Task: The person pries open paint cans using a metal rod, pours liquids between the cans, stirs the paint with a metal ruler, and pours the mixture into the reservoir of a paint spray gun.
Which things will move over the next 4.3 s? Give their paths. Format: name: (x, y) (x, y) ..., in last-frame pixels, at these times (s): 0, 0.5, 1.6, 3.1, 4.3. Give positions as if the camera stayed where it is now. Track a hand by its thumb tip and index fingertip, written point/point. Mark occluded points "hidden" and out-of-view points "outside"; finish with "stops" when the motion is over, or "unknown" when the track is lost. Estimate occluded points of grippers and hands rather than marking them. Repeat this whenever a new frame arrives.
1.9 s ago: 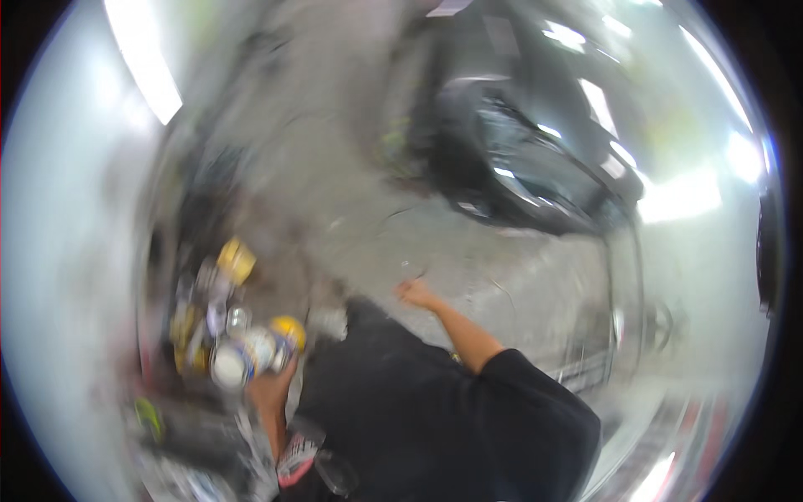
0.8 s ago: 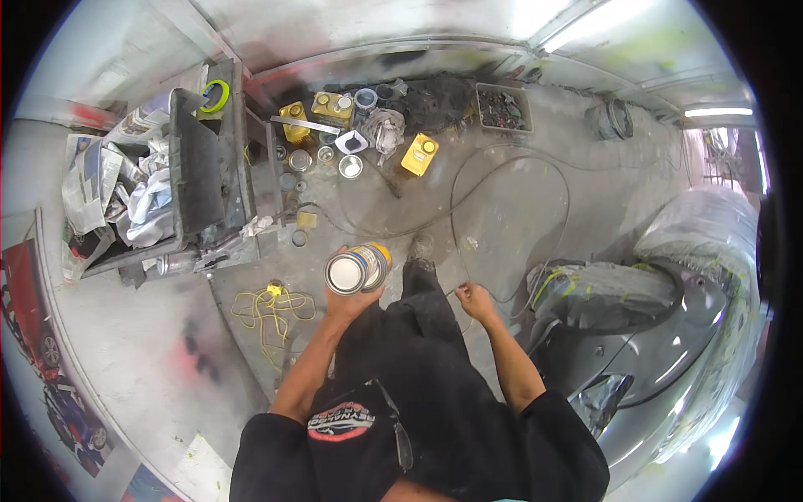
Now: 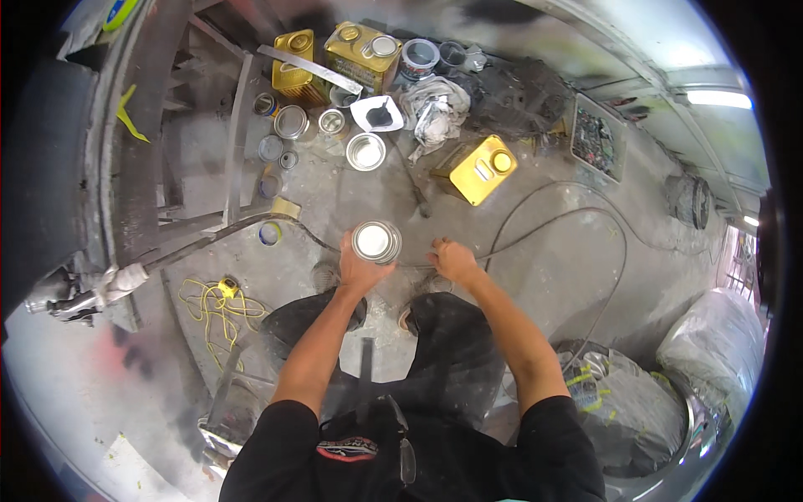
large yellow and blue paint can: (380, 246) (383, 205) stops
small yellow and blue lidded can: (373, 241) (380, 202) (318, 185) stops
long metal rod with black handle: (413, 186) (410, 186) (448, 233) (441, 239) (436, 239)
left hand: (389, 261)/(375, 229) (392, 214)/(368, 187) (330, 177)/(302, 170) (325, 142)/(325, 133) (381, 219)/(390, 184)
right hand: (429, 257)/(437, 249) (416, 209)/(427, 196) (462, 255)/(471, 253) (463, 265)/(468, 268) (478, 261)/(469, 244)

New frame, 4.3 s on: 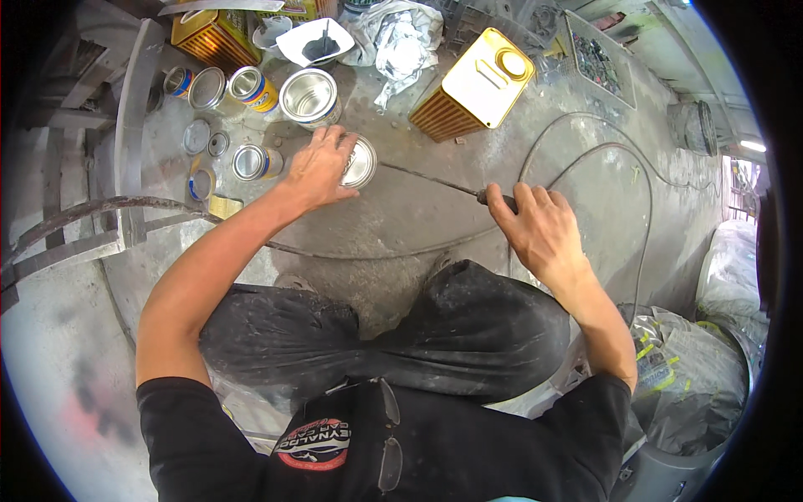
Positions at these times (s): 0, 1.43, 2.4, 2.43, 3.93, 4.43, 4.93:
long metal rod with black handle: (445, 183) (429, 180) (444, 183) (443, 183) (456, 189) (443, 184) (435, 186)
right hand: (516, 218)/(497, 191) (497, 217)/(470, 181) (508, 219)/(482, 183) (508, 219)/(481, 184) (515, 222)/(520, 204) (500, 220)/(501, 196) (495, 224)/(488, 196)

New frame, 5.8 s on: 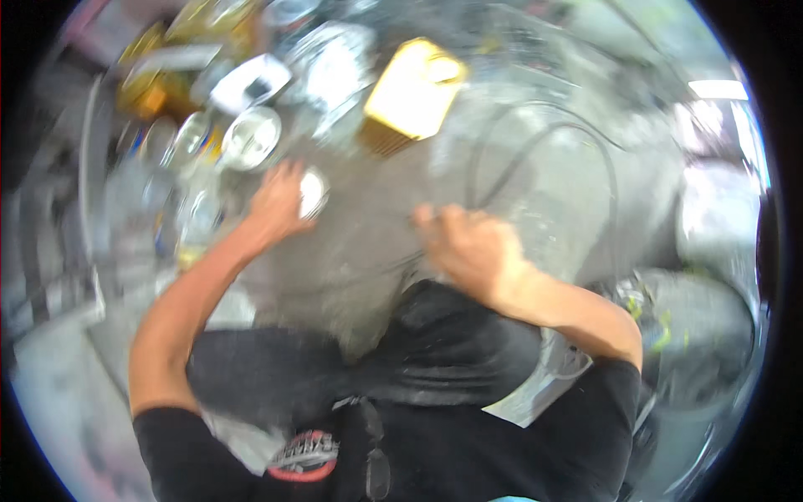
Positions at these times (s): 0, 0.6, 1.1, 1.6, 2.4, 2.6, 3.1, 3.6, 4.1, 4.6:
long metal rod with black handle: hidden hidden (383, 208) (397, 204) (459, 383) (359, 456) hidden hidden hidden (393, 481)
left hand: (309, 223)/(296, 164) (298, 217)/(289, 162) (311, 225)/(295, 166) (308, 222)/(293, 155) (267, 443)/(231, 383) outside/(287, 459) outside outside outside/(341, 491) (356, 453)/(378, 444)
right hand: (431, 244)/(422, 218) (392, 243)/(399, 236) (447, 243)/(435, 215) (447, 243)/(439, 215) (454, 436)/(455, 391) outside/(364, 459) outside outside outside outside

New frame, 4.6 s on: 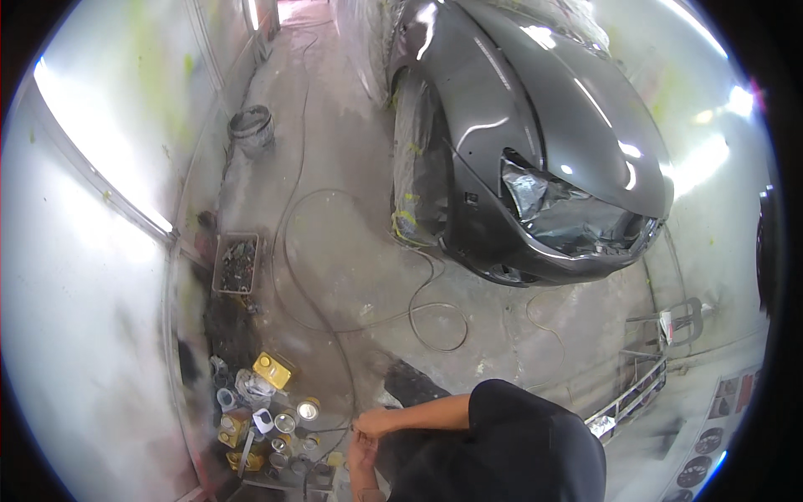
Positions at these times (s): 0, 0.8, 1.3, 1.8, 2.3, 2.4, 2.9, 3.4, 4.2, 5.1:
long metal rod with black handle: (336, 429) (311, 395) (300, 378) (308, 390) (309, 394) (309, 395) (309, 401) (312, 389) (317, 383) (314, 393)
left hand: (352, 430)/(359, 423) (354, 432)/(344, 436) (322, 424)/(309, 428) (321, 405)/(296, 411) stops
right hand: (365, 437)/(360, 430) (324, 397)/(319, 392) (307, 372)/(301, 367) (316, 376)/(311, 375) (316, 381)/(310, 379) (316, 382)/(310, 380) (315, 389)/(311, 389) (319, 377)/(314, 374) (326, 372)/(319, 369) (323, 381)/(319, 376)

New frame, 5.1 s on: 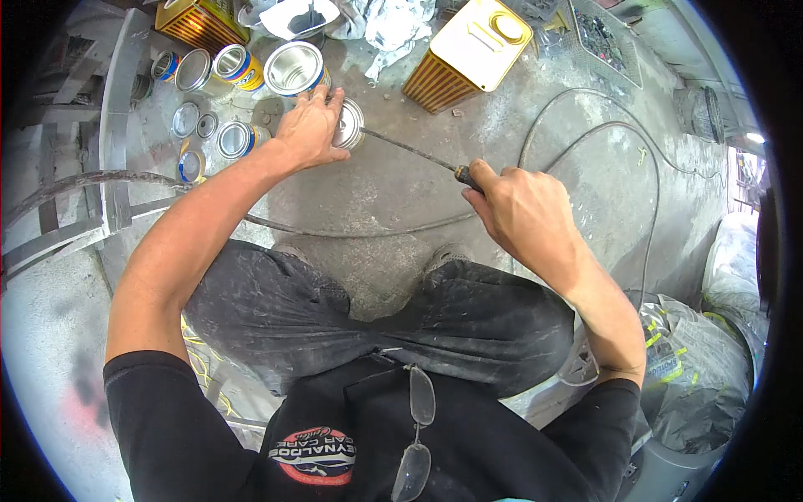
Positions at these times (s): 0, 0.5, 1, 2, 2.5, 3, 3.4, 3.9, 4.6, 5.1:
long metal rod with black handle: (424, 156) (423, 158) (418, 189) (431, 151) (430, 152) (426, 157) (431, 175) (430, 151) (427, 158) (426, 160)
right hand: (474, 194)/(491, 184) (477, 196)/(490, 183) (464, 226)/(452, 232) (483, 193)/(488, 172) (484, 195)/(487, 168) (474, 199)/(484, 178) (473, 214)/(469, 209) (481, 194)/(491, 174) (475, 202)/(480, 175) (477, 203)/(484, 174)

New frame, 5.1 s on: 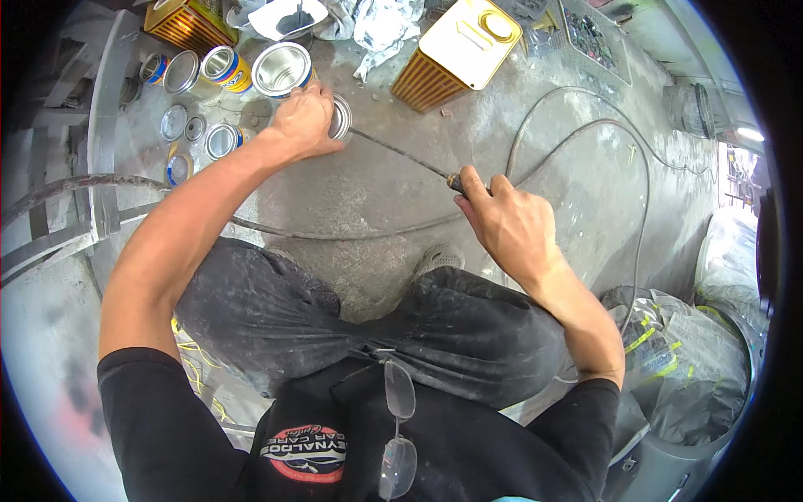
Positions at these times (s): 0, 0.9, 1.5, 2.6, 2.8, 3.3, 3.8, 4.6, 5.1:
large yellow and blue paint can: (327, 118) (329, 120) (331, 119) (334, 126) (336, 126) (336, 126) (335, 125) (337, 123) (329, 140)
long metal rod with black handle: (414, 159) (414, 157) (419, 160) (425, 160) (423, 162) (423, 160) (423, 159) (438, 147) (422, 152)
left hand: (333, 142)/(322, 91) (330, 149)/(326, 84) (327, 149)/(329, 86) (330, 153)/(335, 89) (331, 152)/(335, 89) (329, 151)/(335, 89) (331, 152)/(336, 89) (327, 148)/(336, 94) (321, 171)/(342, 108)
right hand: (466, 202)/(473, 172) (466, 205)/(476, 178) (462, 207)/(470, 185) (475, 209)/(486, 183) (472, 209)/(482, 183) (471, 209)/(481, 179) (472, 207)/(480, 178) (472, 179)/(475, 159) (476, 187)/(477, 159)

